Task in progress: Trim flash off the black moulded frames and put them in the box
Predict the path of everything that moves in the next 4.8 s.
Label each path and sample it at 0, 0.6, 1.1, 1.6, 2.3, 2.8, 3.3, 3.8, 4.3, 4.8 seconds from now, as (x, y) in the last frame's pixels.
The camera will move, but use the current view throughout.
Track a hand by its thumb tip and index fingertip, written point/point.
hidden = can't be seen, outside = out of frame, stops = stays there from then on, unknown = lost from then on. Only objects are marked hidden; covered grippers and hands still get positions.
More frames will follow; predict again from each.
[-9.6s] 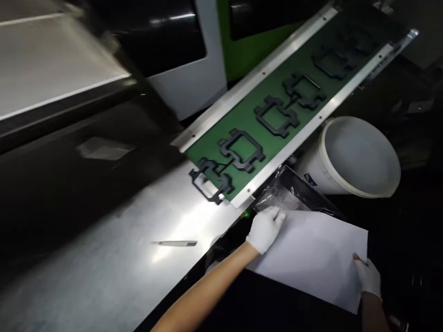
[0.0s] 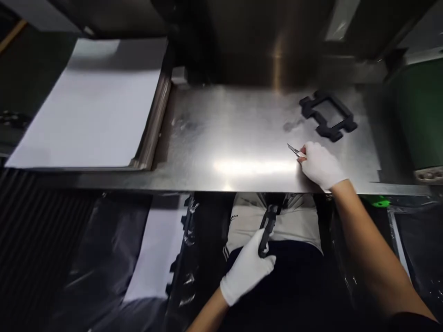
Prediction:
slim metal utility knife: hidden (261, 238) (260, 242) (259, 242) (263, 242) (267, 214) (252, 221) (259, 251) (259, 252) (262, 254)
black moulded frame: (268, 229) (261, 227) (260, 229) (258, 229) (255, 231) (254, 225) (237, 220) (239, 232) (238, 235) (238, 238)
left hand: (205, 265)/(206, 244) (207, 260)/(209, 252) (205, 259)/(207, 254) (205, 258)/(204, 257) (205, 253)/(204, 255) (196, 254)/(201, 251) (182, 237)/(183, 239) (198, 269)/(189, 271) (202, 269)/(187, 273) (200, 268)/(188, 276)

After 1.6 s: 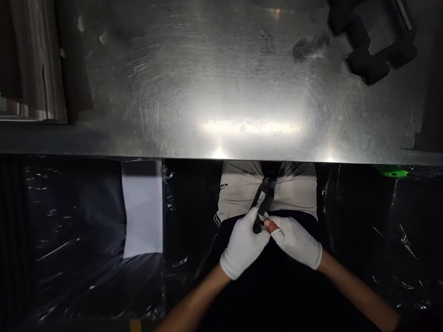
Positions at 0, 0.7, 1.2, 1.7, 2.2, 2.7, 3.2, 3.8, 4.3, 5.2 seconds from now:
slim metal utility knife: (268, 222) (272, 222) (292, 194) (269, 203) (264, 229) (263, 228) (264, 230) (266, 226) (374, 160) (330, 125)
black moulded frame: (263, 204) (260, 206) (263, 202) (243, 196) (238, 206) (236, 208) (236, 210) (236, 210) (225, 116) (258, 135)
left hand: (199, 232)/(198, 231) (199, 227)/(199, 229) (189, 230)/(195, 225) (172, 216)/(174, 215) (192, 240)/(182, 242) (195, 240)/(179, 242) (193, 240)/(180, 246) (194, 236)/(181, 245) (58, 139)/(80, 210) (181, 88)/(174, 144)
right hand: (198, 227)/(204, 243) (198, 222)/(198, 238) (206, 209)/(204, 199) (180, 220)/(183, 211) (198, 245)/(207, 253) (198, 242)/(208, 254) (198, 244)/(207, 255) (200, 240)/(208, 251) (277, 186)/(261, 179) (221, 136)/(216, 137)

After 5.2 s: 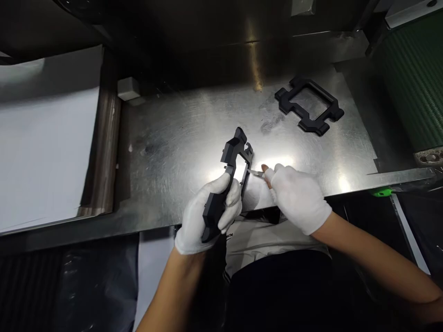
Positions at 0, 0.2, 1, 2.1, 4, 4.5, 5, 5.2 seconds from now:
slim metal utility knife: (264, 176) (286, 167) (339, 164) (339, 164) (320, 139) (268, 265) (264, 273) (264, 273)
black moulded frame: (229, 183) (227, 179) (247, 200) (125, 203) (149, 242) stops
black moulded frame: (309, 104) (309, 104) (309, 104) hidden (248, 260) (259, 249) (257, 251) (257, 253)
left hand: (160, 181)/(162, 214) (150, 179)/(149, 214) unknown
right hand: (202, 189)/(202, 187) (218, 174)/(220, 177) (186, 215)/(172, 201) unknown

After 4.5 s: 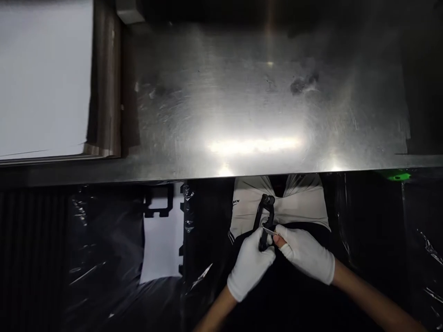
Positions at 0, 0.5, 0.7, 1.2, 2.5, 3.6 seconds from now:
slim metal utility knife: (274, 234) (267, 242) (267, 242) (284, 239) (298, 232) (333, 150)
black moulded frame: (265, 221) (262, 222) (262, 223) (252, 221) (249, 216) (264, 150)
left hand: (205, 255)/(206, 252) (205, 253)/(203, 254) (203, 255)/(202, 255) (205, 249)/(199, 249) (196, 246)/(191, 267) (188, 123)/(197, 151)
right hand: (203, 244)/(208, 253) (199, 243)/(201, 255) (200, 242)/(201, 253) (216, 248)/(223, 262) (234, 245)/(233, 256) (216, 152)/(209, 151)

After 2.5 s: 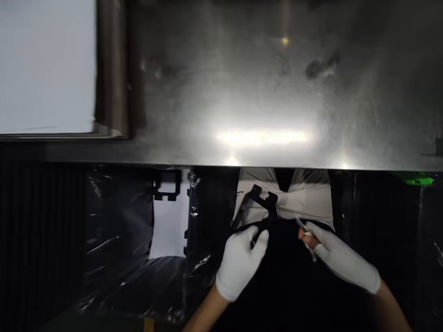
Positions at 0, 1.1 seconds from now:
slim metal utility knife: (307, 236) (322, 156)
black moulded frame: (255, 214) (303, 138)
left hand: (197, 239)/(190, 259) (198, 106)/(205, 139)
right hand: (236, 242)/(234, 253) (225, 143)/(217, 143)

